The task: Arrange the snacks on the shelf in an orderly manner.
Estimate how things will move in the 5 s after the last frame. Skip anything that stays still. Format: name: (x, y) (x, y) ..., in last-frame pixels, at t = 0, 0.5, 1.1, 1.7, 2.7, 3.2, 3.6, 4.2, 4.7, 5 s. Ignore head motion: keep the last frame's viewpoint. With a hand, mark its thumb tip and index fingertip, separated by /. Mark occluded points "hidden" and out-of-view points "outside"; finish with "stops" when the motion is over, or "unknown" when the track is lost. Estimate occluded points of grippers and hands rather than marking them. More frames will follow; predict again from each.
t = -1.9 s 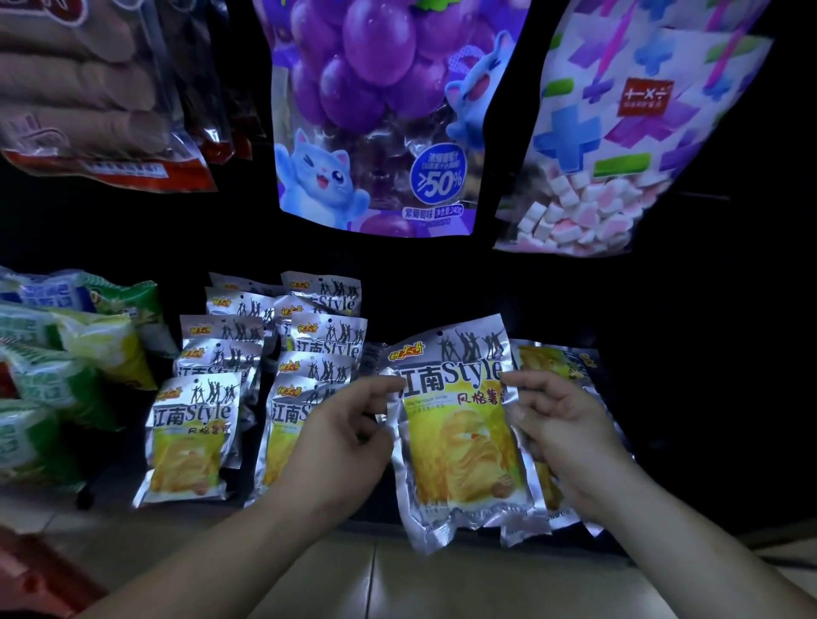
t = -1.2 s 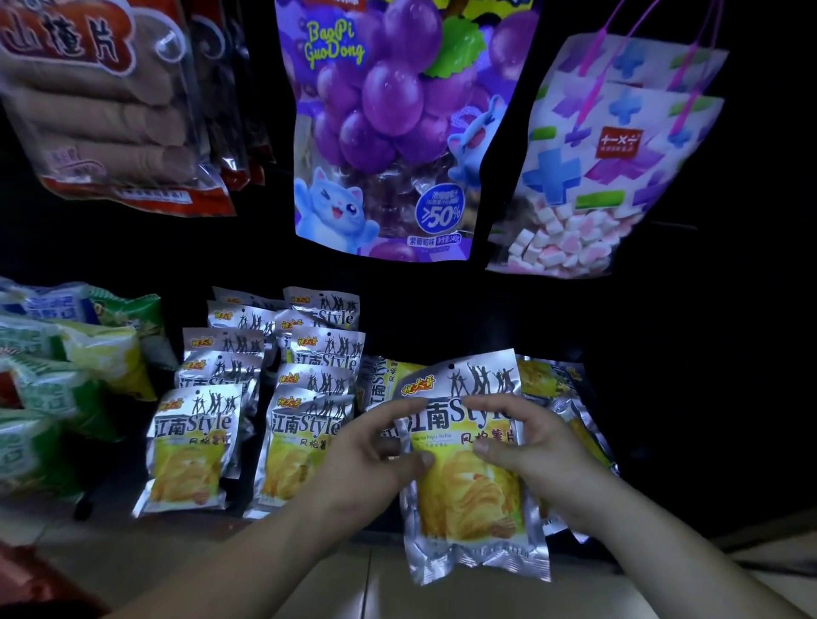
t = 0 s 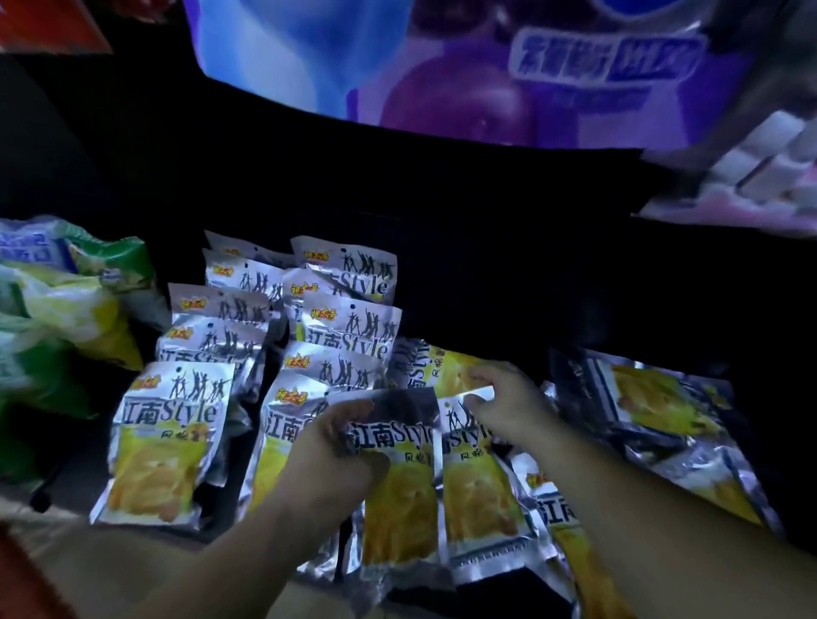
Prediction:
silver and yellow chip bag: (398, 495) (386, 485) (392, 462) (392, 439) (445, 390) (473, 350) (473, 363) (461, 355) (468, 338) (468, 338)
silver and yellow chip bag: (437, 370) (432, 374) (435, 357) (468, 324) (481, 296) stops
silver and yellow chip bag: (483, 491) (483, 491) (483, 491) (483, 491) (483, 491) (466, 508) (462, 514) (392, 485) (432, 424) (459, 421)
left hand: (381, 461)/(385, 411) (369, 462)/(372, 405) (372, 442)/(377, 382) (367, 430)/(368, 367) (424, 380)/(426, 315) (444, 495)/(440, 449) (437, 518)/(439, 469) (377, 494)/(399, 444) (408, 446)/(423, 412) (417, 437)/(434, 402)
right hand: (462, 397)/(464, 374) (452, 398)/(460, 389) (465, 364)/(464, 355) (470, 362)/(468, 330) (454, 413)/(476, 389) (482, 371)/(490, 354) (479, 381)/(493, 367) (464, 383)/(475, 371) (493, 355)/(485, 369) (497, 387)/(511, 391)

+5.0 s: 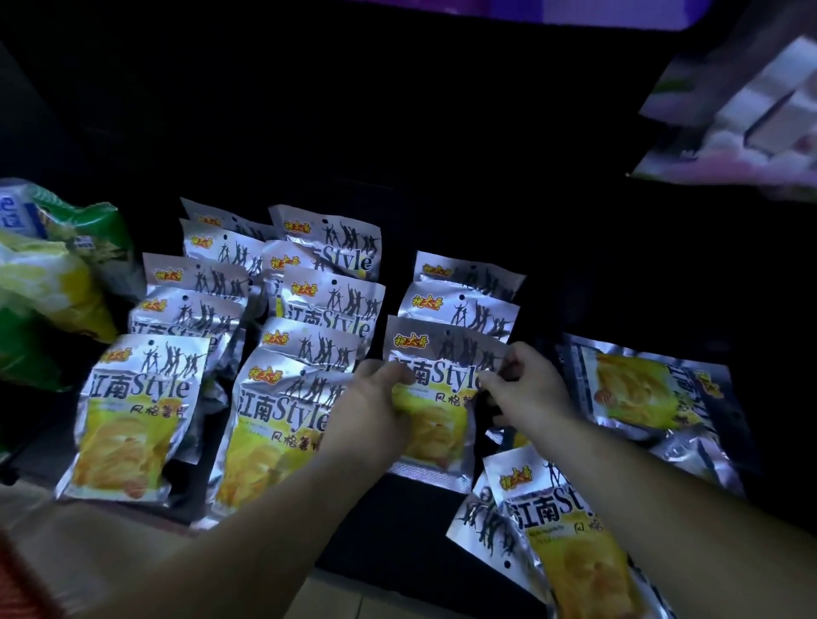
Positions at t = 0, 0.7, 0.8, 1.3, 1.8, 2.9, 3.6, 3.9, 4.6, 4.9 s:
silver and yellow chip bag: (437, 402) (431, 412) (428, 410) (439, 363) stops
silver and yellow chip bag: (568, 539) (568, 539) (568, 539) (570, 565) (594, 561) (469, 507) (434, 490) (417, 507) (393, 466) (395, 465)
left hand: (396, 419)/(415, 383) (427, 463)/(433, 435) (439, 480)/(435, 470) (459, 540)/(461, 529) (497, 581)/(511, 580) (404, 459)/(406, 470) (378, 459)/(369, 444) (349, 466)/(373, 463) (391, 569)/(412, 478) (389, 540)/(398, 453)
right hand: (482, 370)/(496, 374) (497, 394)/(505, 397) (505, 431)/(518, 437) (532, 554)/(543, 482) (577, 520)/(564, 498) (481, 462)/(497, 409) (454, 484)/(454, 422) (435, 500)/(439, 450) (417, 469)/(421, 443) (422, 447)/(431, 404)

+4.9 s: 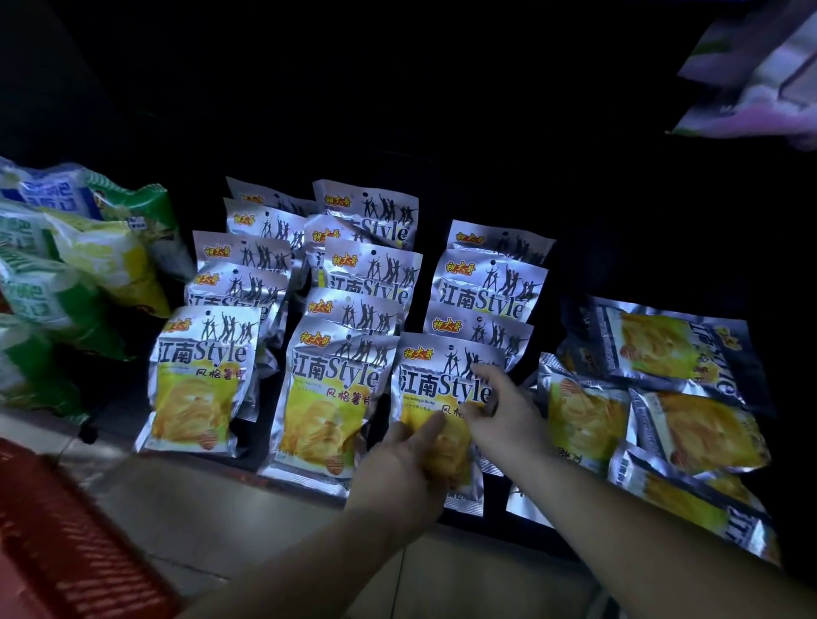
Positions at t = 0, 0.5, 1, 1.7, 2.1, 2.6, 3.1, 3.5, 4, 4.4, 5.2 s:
silver and yellow chip bag: (440, 415) (450, 405) (444, 395) stops
silver and yellow chip bag: (692, 508) (692, 508) (692, 508) (762, 546) (758, 563) (747, 603) (755, 551) (738, 567) (628, 485) (611, 419) (582, 413)
left hand: (440, 477)/(443, 404) (448, 466)/(449, 400) (553, 501)/(543, 436) (643, 532)/(622, 450) (625, 493)/(626, 451) (654, 516)/(661, 503) (631, 485)/(647, 486) (587, 530)/(588, 490) (568, 440)/(561, 372) (553, 401)/(549, 340) (524, 391)/(520, 330)
right hand: (465, 398)/(470, 361) (482, 395)/(489, 354) (599, 446)/(599, 422) (685, 493)/(664, 469) (689, 502)/(663, 481) (721, 512)/(696, 498) (734, 514)/(771, 462) (696, 478)/(730, 432) (654, 408)/(663, 382) (593, 347)/(591, 320) (576, 348)/(569, 326)

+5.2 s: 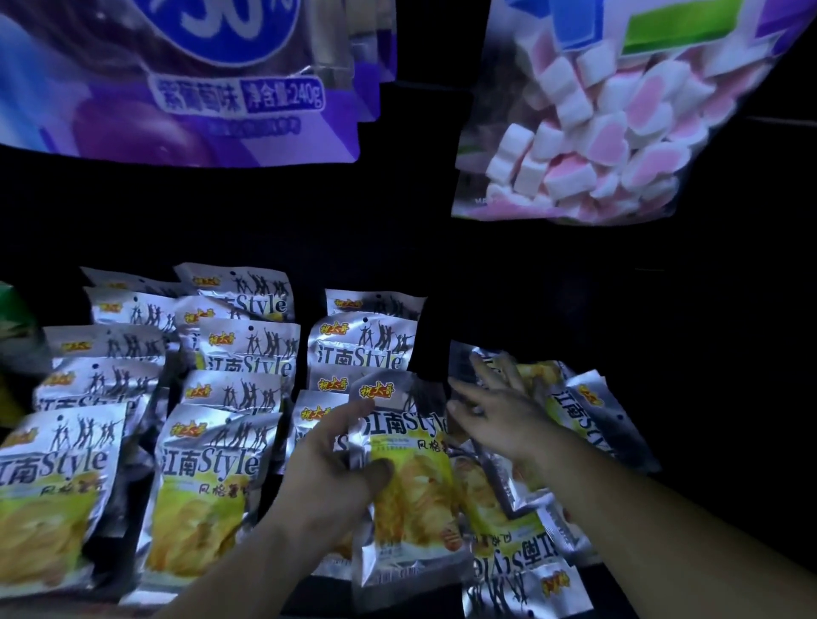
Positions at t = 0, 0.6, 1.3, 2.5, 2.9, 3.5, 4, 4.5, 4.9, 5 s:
silver and yellow chip bag: (408, 488) (405, 484) (528, 469) (572, 495) outside outside outside outside (489, 618) (492, 618)
silver and yellow chip bag: (511, 536) (511, 536) (511, 536) outside outside (472, 522) (499, 573) (513, 599) outside outside
left hand: (390, 459)/(378, 398) (393, 458)/(380, 398) (450, 466)/(440, 460) (402, 563)/(461, 567) (413, 602)/(411, 601) (418, 515)/(358, 500) (470, 522)/(426, 478) (428, 475)/(448, 399) (457, 530)/(442, 402) (469, 539)/(447, 400)
right hand: (452, 400)/(450, 376) (495, 458)/(483, 434) (534, 446)/(540, 407) (572, 483)/(563, 448) (464, 563)/(447, 561) (558, 496)/(571, 453) (557, 452)/(569, 463) (574, 418)/(613, 441) (565, 504)/(560, 430) (563, 501)/(568, 424)

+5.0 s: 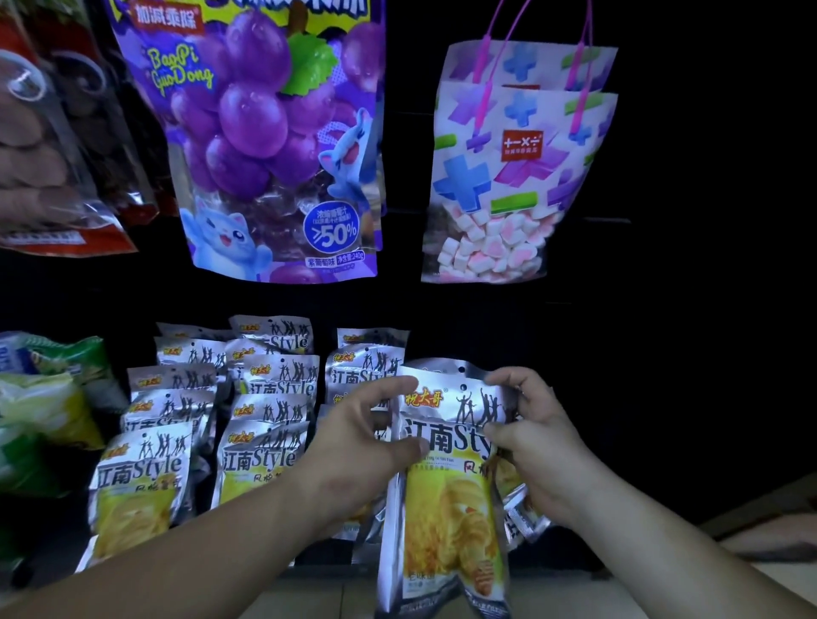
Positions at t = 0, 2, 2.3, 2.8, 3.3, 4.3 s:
silver and yellow chip bag: (447, 479) (439, 414) (439, 416) (442, 416) (454, 391) (456, 364)
silver and yellow chip bag: (446, 495) (445, 417) (446, 419) (451, 419) (474, 406) (526, 367)
left hand: (433, 439)/(420, 377) (420, 390)/(412, 345) (423, 393)/(414, 351) (428, 392)/(417, 350) (456, 380)/(445, 342) (437, 364)/(443, 349)
right hand: (486, 433)/(481, 389) (487, 393)/(480, 396) (496, 406)/(504, 406) (500, 418)/(502, 421) (461, 401)/(483, 389) (524, 375)/(528, 351)

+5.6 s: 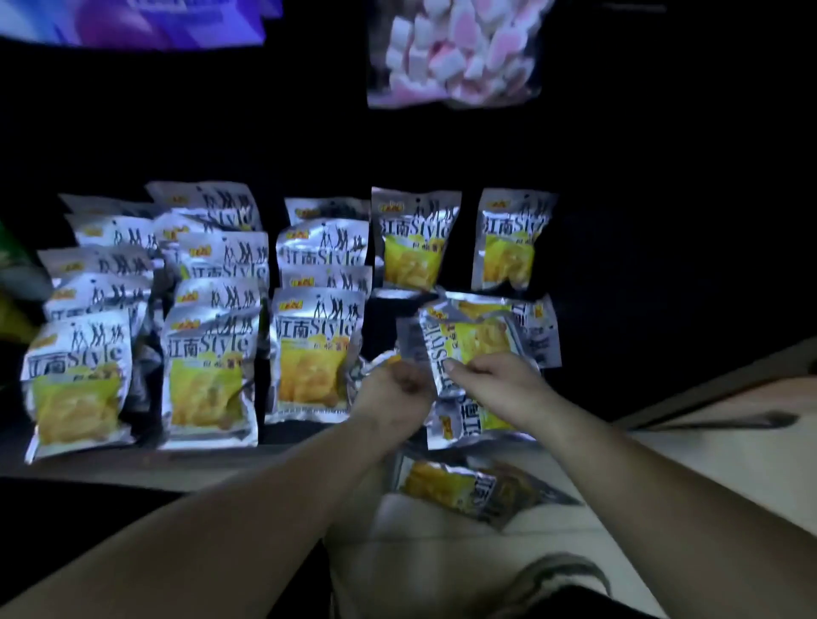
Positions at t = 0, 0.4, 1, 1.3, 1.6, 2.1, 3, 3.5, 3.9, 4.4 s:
silver and yellow chip bag: (447, 485) (451, 491) (461, 528) (422, 474) (404, 406) (468, 391) (538, 353) (531, 373) (522, 355) (546, 371)
silver and yellow chip bag: (521, 491) (554, 500) (540, 490) (508, 432) (450, 224) (399, 213) (384, 332) (388, 339) (414, 286) (369, 353)
left hand: (427, 387)/(431, 391) (421, 482)/(430, 449) (466, 495)/(470, 447) (449, 400)/(443, 367) (400, 371)/(374, 350) (399, 240)/(388, 294) (370, 297)/(359, 329) (357, 293)/(380, 293) (387, 295)/(409, 241) (364, 293)/(391, 281)
right hand: (446, 359)/(479, 397) (463, 462)/(462, 455) (473, 457)/(479, 454) (477, 377)/(467, 342) (451, 359)/(497, 276) (470, 314)/(518, 220) (566, 296)/(573, 266) (550, 318)/(547, 285) (523, 302)/(525, 266) (544, 318)/(546, 301)

